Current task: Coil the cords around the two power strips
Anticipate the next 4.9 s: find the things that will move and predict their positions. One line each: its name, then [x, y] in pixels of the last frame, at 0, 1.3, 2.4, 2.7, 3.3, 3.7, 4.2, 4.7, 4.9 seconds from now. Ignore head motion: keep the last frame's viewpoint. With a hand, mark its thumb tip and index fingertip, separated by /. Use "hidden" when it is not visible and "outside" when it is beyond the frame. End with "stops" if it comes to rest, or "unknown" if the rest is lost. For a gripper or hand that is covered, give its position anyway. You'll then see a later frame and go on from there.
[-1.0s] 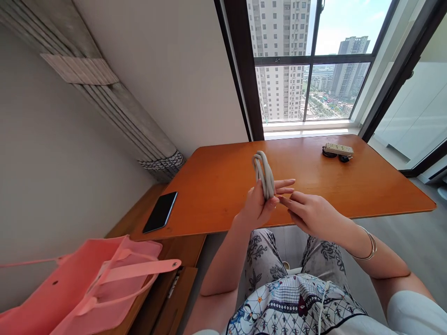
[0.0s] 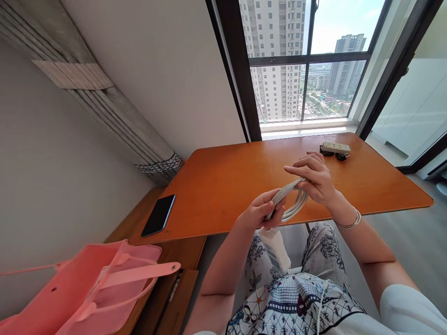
white power strip with light gray cord: [275, 246] [276, 241] [279, 237] [284, 231] [281, 216] [295, 194] [292, 196] [295, 194] [295, 193]
left hand: [266, 202]/[275, 210] [267, 176]/[268, 191] [268, 185]/[272, 194] [267, 183]/[271, 191] [256, 177]/[259, 183] [256, 176]/[258, 183] [267, 181]/[268, 187] [287, 197]/[289, 186] [290, 200]/[290, 187]
right hand: [297, 180]/[280, 171] [299, 183]/[286, 186] [307, 182]/[306, 178] [299, 185]/[308, 170] [283, 231]/[274, 205] [303, 200]/[307, 182] [298, 195]/[289, 174] [299, 178]/[297, 182] [302, 178]/[298, 183]

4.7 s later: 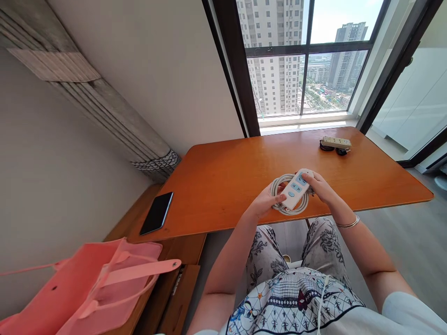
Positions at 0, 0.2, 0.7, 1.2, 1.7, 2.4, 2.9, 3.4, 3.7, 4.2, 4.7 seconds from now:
white power strip with light gray cord: [295, 190] [295, 190] [313, 185] [354, 168] stops
left hand: [287, 193]/[288, 182] [290, 196]/[289, 183] [294, 193]/[292, 185] [286, 191]/[282, 188] [286, 193]/[283, 191] [281, 191]/[278, 188] [283, 193]/[281, 191] [284, 195]/[283, 194] stops
right hand: [299, 174]/[297, 178] [302, 174]/[298, 179] [315, 179]/[316, 175] [356, 163]/[356, 161] [354, 162]/[361, 156] [290, 197]/[289, 186] [287, 202]/[288, 189] stops

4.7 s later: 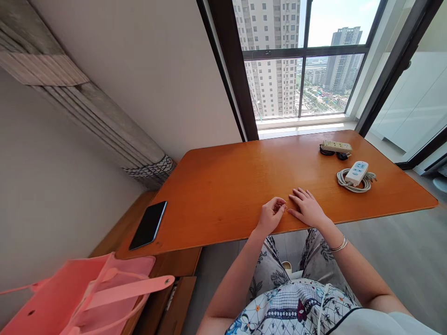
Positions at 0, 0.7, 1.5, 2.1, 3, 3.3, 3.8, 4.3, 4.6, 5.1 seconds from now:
white power strip with light gray cord: [356, 174] [356, 174] [356, 174] [356, 173] [347, 176] [324, 181] [310, 183] [310, 188] [307, 192] [312, 193]
left hand: [286, 206]/[286, 205] [285, 205]/[286, 205] [286, 206]/[286, 206] [286, 206]/[286, 206] [286, 206]/[286, 206] [286, 205]/[286, 203] [292, 217]/[294, 201] [279, 205]/[282, 202] [278, 201]/[279, 199] [278, 200]/[270, 194]

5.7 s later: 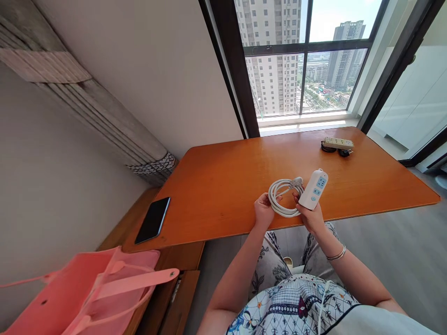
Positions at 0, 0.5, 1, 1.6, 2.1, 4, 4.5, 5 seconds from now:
white power strip with light gray cord: [314, 190] [314, 190] [321, 191] [395, 181] [429, 204] [396, 170] [392, 171] [392, 171]
left hand: [283, 197]/[276, 197] [281, 200]/[279, 198] [276, 199]/[281, 199] [205, 181]/[205, 178] [204, 178]/[196, 171] [229, 189]/[218, 188] [229, 184]/[205, 182] [219, 179]/[219, 178]
right hand: [296, 204]/[300, 187] [296, 204]/[300, 187] [300, 203]/[306, 187] [361, 184]/[370, 184] [402, 187]/[404, 194] unknown

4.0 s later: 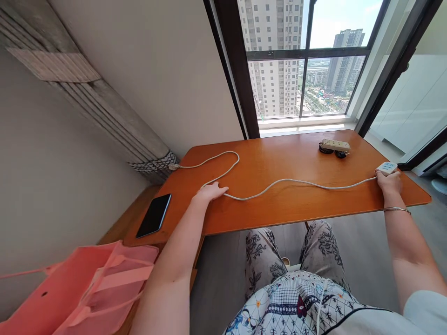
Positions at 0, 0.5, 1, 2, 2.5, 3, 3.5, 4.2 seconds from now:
cream power strip with black cord: [335, 146] [335, 146] [335, 146] [336, 152] [316, 159] [316, 153] [323, 143] [362, 141]
left hand: [228, 188]/[218, 186] [229, 183]/[205, 180] [220, 177]/[220, 177] [256, 189]/[259, 189] [257, 190]/[260, 191] [256, 186]/[258, 182] [293, 197]/[299, 189] [298, 194]/[300, 196]

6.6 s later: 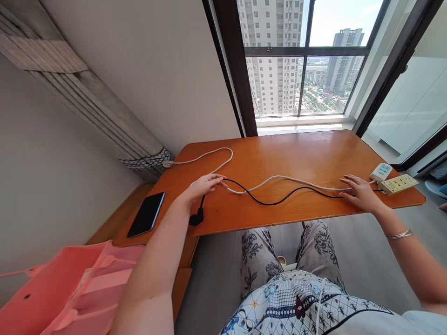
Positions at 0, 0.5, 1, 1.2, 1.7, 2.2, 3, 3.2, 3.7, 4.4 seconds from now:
white power strip with light gray cord: [381, 173] [381, 173] [381, 173] [381, 173] [377, 174] [317, 185] [300, 185] [287, 182] [285, 181] [280, 190]
cream power strip with black cord: [399, 184] [399, 184] [398, 184] [399, 184] [395, 186] [320, 196] [298, 197] [286, 196] [284, 197] [279, 211]
left hand: [225, 179]/[225, 181] [223, 179]/[219, 184] [254, 197]/[263, 181] [252, 193]/[259, 183] [252, 180]/[255, 177] [266, 167]/[265, 172] [279, 173]/[276, 178] [267, 171]/[264, 178] [266, 178]/[263, 180] [264, 184]/[259, 186]
right hand: [341, 190]/[339, 179] [331, 191]/[327, 186] [299, 190]/[293, 176] [297, 187]/[291, 177] [296, 166]/[302, 164] [304, 17]/[304, 56] [314, 26]/[324, 37] [323, 71]/[328, 69] [332, 55]/[341, 75] [364, 82]/[331, 98]

